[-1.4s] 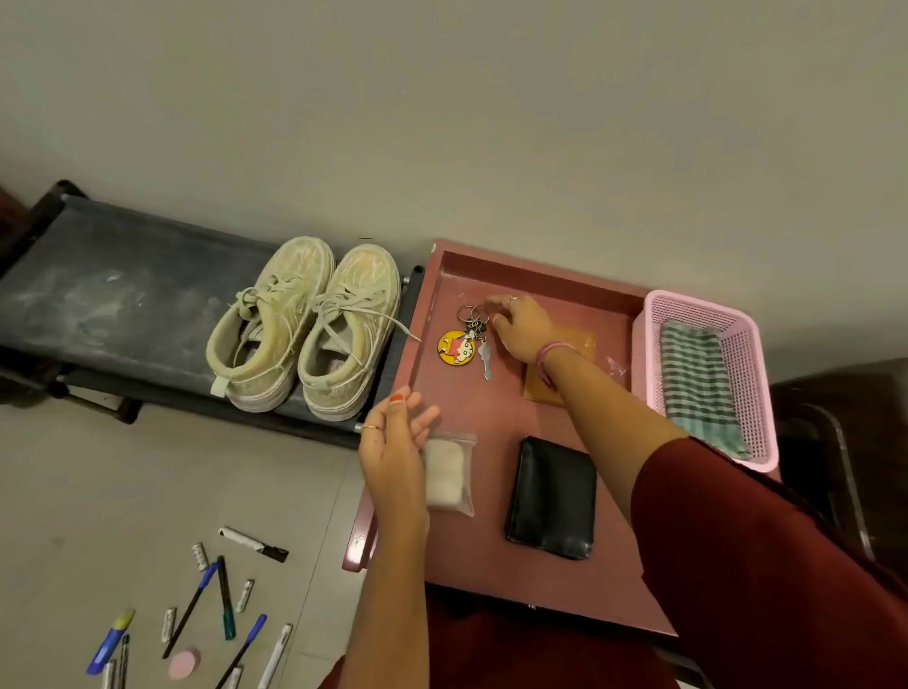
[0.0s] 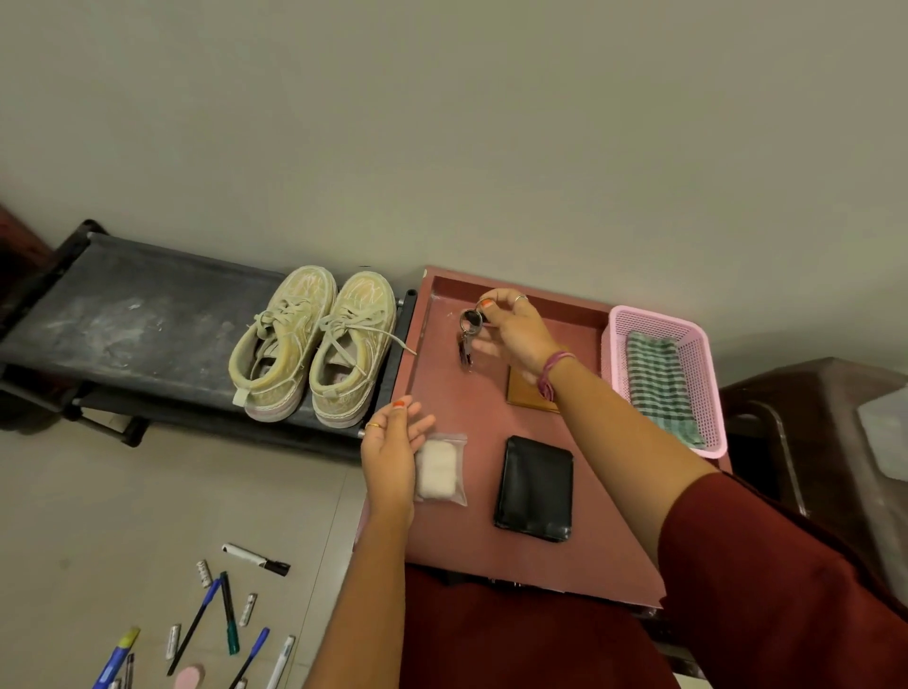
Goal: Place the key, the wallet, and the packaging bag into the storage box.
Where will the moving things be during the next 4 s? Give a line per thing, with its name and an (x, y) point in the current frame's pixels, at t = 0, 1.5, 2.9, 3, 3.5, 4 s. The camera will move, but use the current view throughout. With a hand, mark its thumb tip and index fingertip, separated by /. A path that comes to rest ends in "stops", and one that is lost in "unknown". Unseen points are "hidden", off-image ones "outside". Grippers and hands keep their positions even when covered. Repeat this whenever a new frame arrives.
bunch of keys with yellow keychain: (468, 337) (882, 471) outside outside outside outside
left hand: (401, 407)/(412, 397) outside outside outside outside (788, 456)/(787, 415)
right hand: (483, 304)/(480, 301) outside outside outside outside outside

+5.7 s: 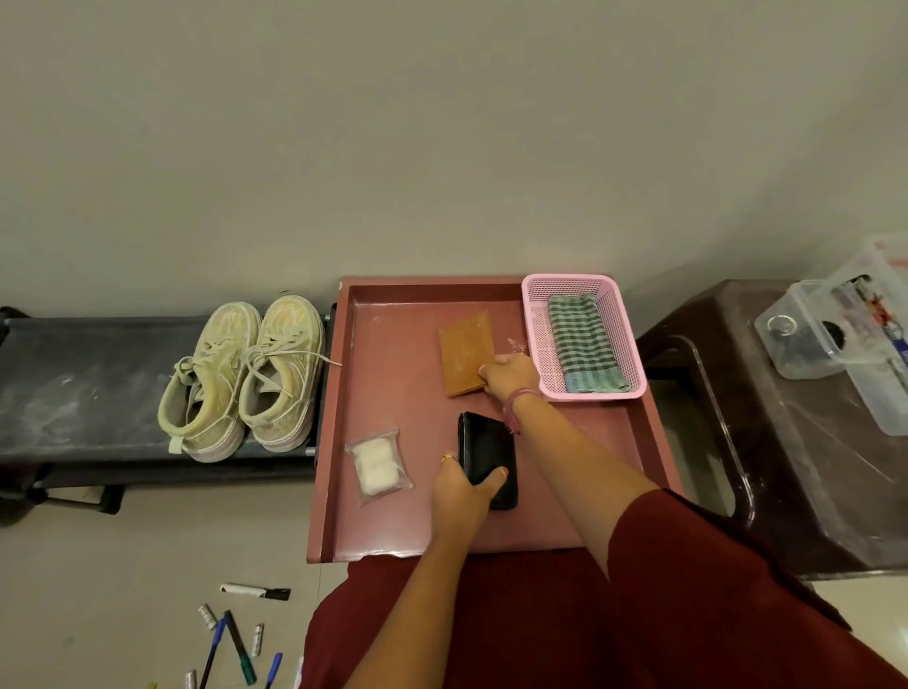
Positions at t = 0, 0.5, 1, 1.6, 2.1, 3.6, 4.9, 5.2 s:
black wallet: (488, 455) (531, 399) (738, 385) outside outside stops
tan brown wallet: (467, 354) (596, 387) hidden hidden hidden hidden hidden hidden
small clear bag with white contents: (377, 466) (377, 466) (377, 466) (377, 466) (377, 466) hidden (458, 405) (568, 407)
left hand: (502, 468)/(472, 465) (497, 388)/(517, 393) (700, 362)/(686, 337) outside outside (410, 440)/(388, 412) (449, 430)/(439, 415) (553, 421)/(541, 403)
right hand: (485, 368)/(482, 371) (608, 417)/(617, 381) (820, 417)/(789, 383) outside outside (531, 401)/(528, 380) (491, 393)/(486, 385) (596, 357)/(585, 374)

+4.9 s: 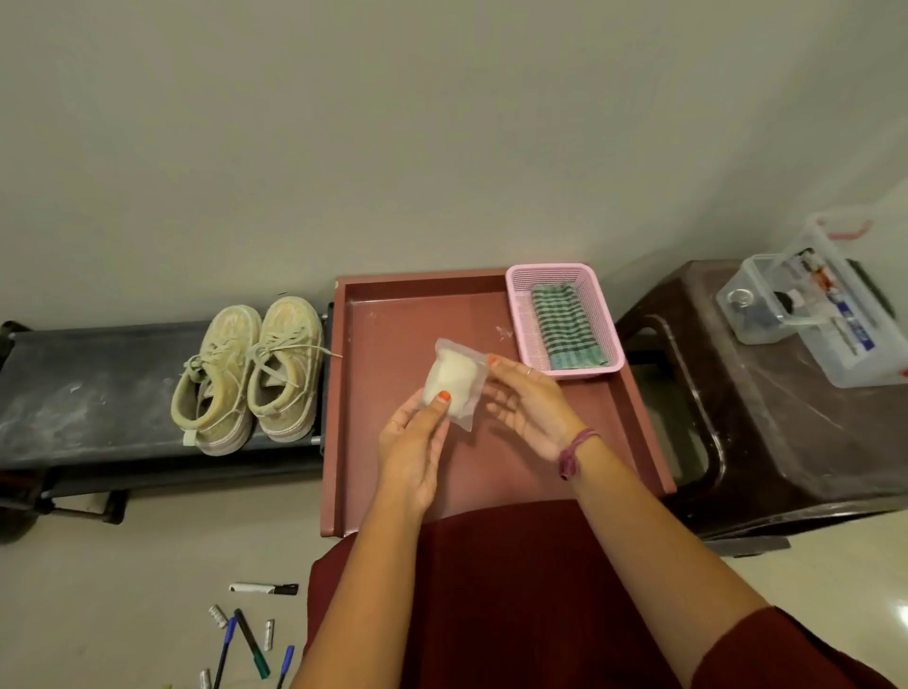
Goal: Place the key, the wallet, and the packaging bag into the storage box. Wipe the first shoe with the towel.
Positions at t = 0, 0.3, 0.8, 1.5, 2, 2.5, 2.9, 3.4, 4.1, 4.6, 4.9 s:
small clear bag with white contents: (454, 381) (551, 371) (699, 356) (902, 290) outside (895, 338) (882, 347) (887, 353) stops
left hand: (448, 403)/(437, 391) (540, 385)/(529, 370) (657, 339)/(668, 339) (883, 325)/(842, 287) outside (907, 355)/(888, 313) (903, 354)/(885, 313) (905, 359)/(891, 313) (552, 336)/(557, 321) (419, 386)/(422, 376) (397, 409)/(401, 398)
right hand: (483, 367)/(479, 361) (574, 326)/(565, 341) (728, 319)/(709, 321) outside outside outside outside outside (670, 310)/(667, 304) (568, 338)/(570, 326) (549, 334)/(551, 323)

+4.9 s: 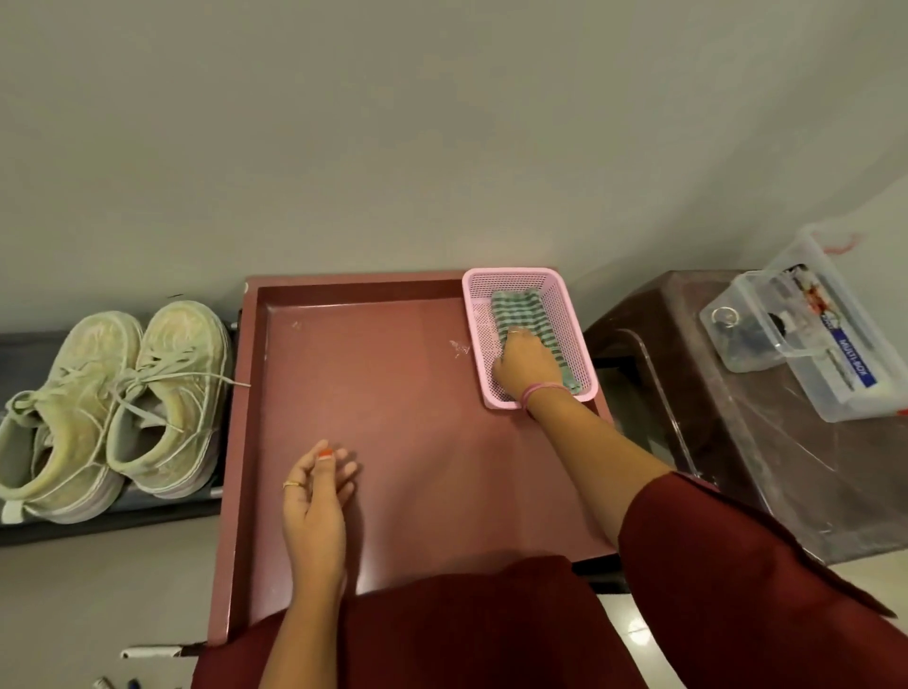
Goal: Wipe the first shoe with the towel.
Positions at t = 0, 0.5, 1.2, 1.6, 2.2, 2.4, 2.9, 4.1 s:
green striped towel: (528, 327) (544, 333) (494, 422) (454, 453) (429, 446) (442, 454) (488, 490) (518, 546)
cream lace-up sneaker: (170, 399) (170, 399) (170, 399) (170, 399) (170, 399) (184, 393) (171, 413) (447, 557)
left hand: (322, 457)/(327, 442) (330, 455)/(340, 444) (463, 453)/(467, 437) (408, 494)/(390, 464) (134, 467)/(131, 439) (142, 467)/(144, 449) (79, 412)/(88, 431) (463, 545)/(456, 600)
right hand: (513, 352)/(515, 338) (552, 323)/(549, 310) (506, 444)/(488, 398) (482, 461)/(443, 418) (453, 432)/(422, 417) (466, 439)/(439, 422) (545, 483)/(495, 437) (518, 662)/(489, 551)

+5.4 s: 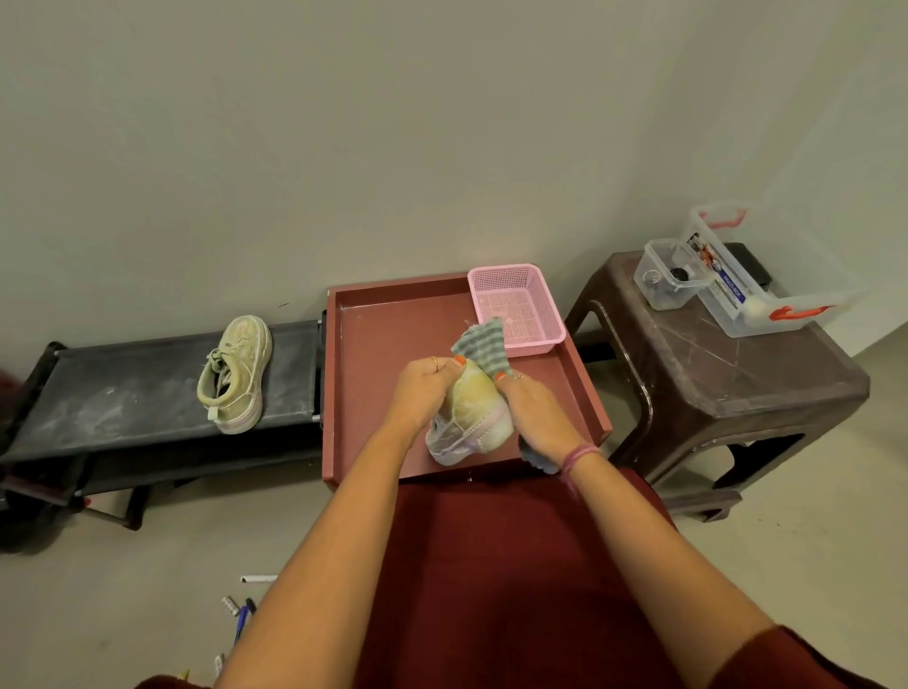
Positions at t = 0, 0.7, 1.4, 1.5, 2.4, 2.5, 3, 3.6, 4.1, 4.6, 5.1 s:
green striped towel: (492, 357) (498, 362) (495, 362) (494, 389) (484, 357) (471, 366) (483, 378) (484, 388) (505, 379) (519, 365) (524, 350)
cream lace-up sneaker: (471, 413) (468, 410) (464, 409) (451, 432) (469, 411) (457, 416) (458, 416) (452, 419) (468, 407) (493, 397) (498, 374)
left hand: (460, 362)/(459, 386) (464, 354)/(461, 383) (456, 356)/(455, 384) (451, 362)/(458, 382) (453, 364)/(451, 393) (446, 365)/(449, 391) (445, 362)/(451, 381) (443, 357)/(451, 383) (446, 360)/(462, 373) (503, 408)/(493, 367) (516, 425)/(486, 324)
right hand: (497, 380)/(476, 386) (505, 394)/(484, 371) (500, 403)/(484, 371) (487, 428)/(475, 380) (493, 378)/(478, 396) (483, 396)/(455, 377) (494, 424)/(474, 386) (495, 427)/(480, 386) (510, 404)/(490, 411) (522, 385)/(497, 383) (528, 368)/(502, 364)

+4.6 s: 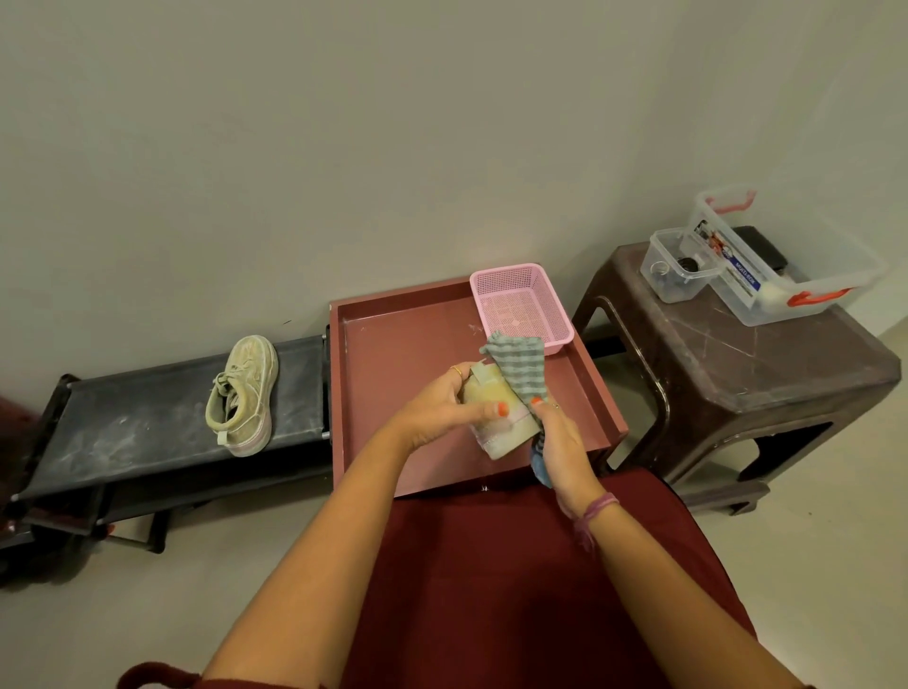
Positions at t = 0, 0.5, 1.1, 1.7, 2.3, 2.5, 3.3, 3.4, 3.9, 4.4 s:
green striped towel: (525, 375) (529, 359) (494, 358) (510, 358) (507, 376) (472, 384) (476, 368) (471, 365) (468, 367) (482, 378)
cream lace-up sneaker: (499, 411) (503, 386) (490, 401) (493, 398) (471, 399) (447, 405) (458, 416) (456, 415) (446, 414) (449, 422)
left hand: (511, 422)/(498, 377) (526, 437)/(489, 333) (517, 440)/(486, 358) (514, 441)/(479, 350) (487, 441)/(445, 353) (472, 440)/(438, 356) (468, 469)/(442, 373) (466, 469)/(438, 373) (464, 471)/(441, 378) (453, 484)/(425, 394)
right hand: (529, 396)/(504, 394) (534, 377)/(507, 375) (497, 382)/(473, 375) (516, 380)/(495, 388) (505, 397)/(487, 400) (480, 416)/(464, 388) (485, 387)/(478, 403) (474, 384)/(461, 402) (468, 389)/(443, 391) (491, 396)/(488, 381)

